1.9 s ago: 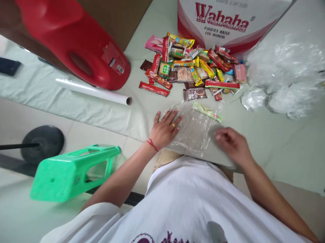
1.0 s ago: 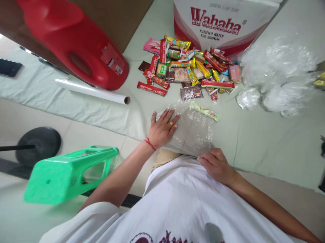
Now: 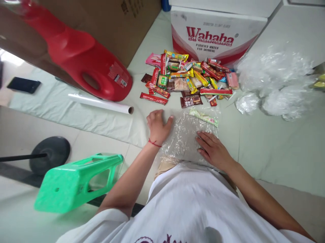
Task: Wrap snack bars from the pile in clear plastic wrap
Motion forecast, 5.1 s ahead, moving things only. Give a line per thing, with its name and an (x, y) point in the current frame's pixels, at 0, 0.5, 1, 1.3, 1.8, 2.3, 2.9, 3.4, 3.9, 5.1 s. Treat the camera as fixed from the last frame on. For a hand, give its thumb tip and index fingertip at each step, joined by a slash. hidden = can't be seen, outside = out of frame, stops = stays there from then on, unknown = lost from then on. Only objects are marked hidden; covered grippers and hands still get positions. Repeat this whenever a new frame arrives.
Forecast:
light green snack bar: (203, 117) (203, 117) (203, 117) (203, 117) (203, 116) (248, 119) (218, 117) (227, 73) hidden (220, 81)
pair of yellow snack bars: (199, 78) (199, 78) (199, 78) (199, 78) (199, 78) (199, 78) (199, 78) (199, 78) (197, 78) (199, 111)
left hand: (168, 118)/(163, 114) (148, 103)/(148, 106) (155, 117)/(153, 122) (173, 122)/(173, 121) (176, 127)/(176, 115) (176, 126)/(175, 115) (178, 122)/(181, 114) stops
right hand: (199, 150)/(194, 138) (200, 149)/(195, 138) (199, 147)/(194, 137) (211, 140)/(204, 132) (212, 121)/(211, 115) (239, 134)/(239, 128) (226, 127)/(225, 122) (236, 83)/(238, 78) (201, 79)/(204, 76) (195, 117)/(204, 118)

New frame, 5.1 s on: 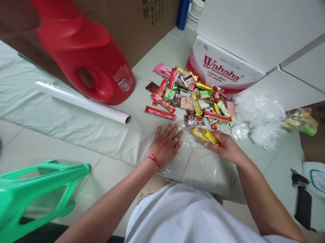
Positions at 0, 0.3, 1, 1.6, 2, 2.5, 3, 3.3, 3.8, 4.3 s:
pair of yellow snack bars: (206, 136) (193, 143) (187, 143) (189, 146) (205, 141) (190, 144) (193, 145) stops
yellow snack bar: (217, 109) (217, 109) (217, 109) (217, 109) (217, 109) (217, 109) (216, 107) (219, 106) (193, 137) (187, 141)
right hand: (203, 142)/(209, 143) (194, 149)/(193, 144) (188, 150)/(190, 138) (192, 152)/(191, 140) (200, 148)/(200, 135) (189, 150)/(189, 138) (218, 111)/(218, 114) (217, 108)/(220, 111) (195, 143)/(196, 139) (190, 149)/(189, 140)

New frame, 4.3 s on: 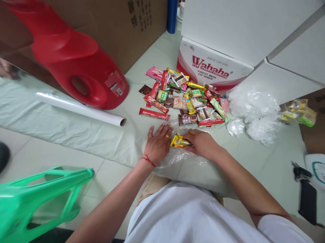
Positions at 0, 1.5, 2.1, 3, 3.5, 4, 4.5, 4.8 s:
clear plastic wrap sheet: (184, 147) (184, 147) (184, 147) (185, 151) (187, 150) (185, 141) (184, 141) (187, 140)
pair of yellow snack bars: (180, 144) (180, 144) (184, 151) (184, 150) (184, 150) (184, 150) (191, 149) (191, 149)
yellow snack bar: (181, 140) (187, 133) (186, 140) (186, 140) (186, 140) (186, 140) (191, 140) (192, 140)
left hand: (170, 137)/(174, 128) (169, 138)/(174, 127) (169, 138)/(174, 127) (165, 165)/(171, 156) (152, 164)/(155, 166) (157, 124)/(155, 124) (188, 155)/(195, 146) (185, 149)/(191, 140)
right hand: (184, 147)/(183, 139) (196, 135)/(190, 132) (196, 164)/(189, 156) (204, 192)/(200, 179) (214, 169)/(210, 168) (209, 138)/(209, 141) (208, 140)/(209, 143) (222, 141)/(218, 135)

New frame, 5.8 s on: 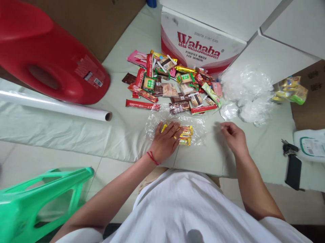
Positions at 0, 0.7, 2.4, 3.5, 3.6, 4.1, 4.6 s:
clear plastic wrap sheet: (178, 130) (177, 130) (172, 138) (187, 135) stops
pair of yellow snack bars: (185, 138) (184, 138) (172, 140) (185, 139) stops
yellow snack bar: (185, 128) (184, 129) (173, 131) (185, 129) stops
left hand: (178, 138)/(185, 128) (179, 138)/(184, 130) (156, 135)/(150, 137) (178, 138)/(181, 127) stops
right hand: (217, 128)/(216, 126) (182, 109)/(182, 111) (183, 152)/(184, 151) unknown

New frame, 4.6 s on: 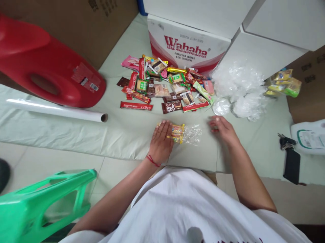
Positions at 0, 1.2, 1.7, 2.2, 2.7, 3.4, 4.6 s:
clear plastic wrap sheet: (182, 134) (169, 129) (174, 127) (170, 130) (170, 133) (174, 142) (195, 141)
pair of yellow snack bars: (177, 136) (168, 133) (170, 134) (172, 135) (172, 138) (172, 144) (192, 143)
yellow snack bar: (177, 128) (165, 125) (163, 124) (162, 123) (169, 129) (179, 140) (201, 139)
left hand: (172, 137)/(173, 124) (165, 144)/(169, 124) (161, 136)/(171, 130) (168, 134)/(176, 124) (168, 136)/(168, 117) (169, 136)/(171, 130) (200, 136)/(193, 128)
right hand: (214, 119)/(210, 120) (172, 134)/(168, 125) (169, 138)/(165, 128) (175, 133)/(171, 123) (168, 139)/(166, 122) (173, 127)/(165, 136) (200, 146)/(199, 139)

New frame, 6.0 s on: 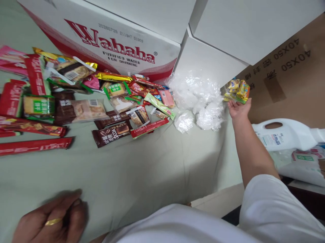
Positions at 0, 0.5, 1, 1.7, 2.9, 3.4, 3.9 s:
clear plastic wrap sheet: (236, 96) (235, 86) stops
pair of yellow snack bars: (236, 97) (236, 88) stops
yellow snack bar: (236, 94) (235, 84) stops
crumpled clear plastic piece: hidden hidden hidden (198, 120) (151, 154) (153, 155) (149, 153)
small wad of clear plastic: (184, 121) (184, 121) (184, 121) (184, 121) (187, 121) (219, 72) hidden
right hand: (249, 99)/(233, 100) (246, 84)/(231, 82) (215, 119)/(212, 118) (207, 117)/(208, 115) (190, 129)/(188, 123) (216, 69)/(217, 67) (199, 127)/(194, 125)

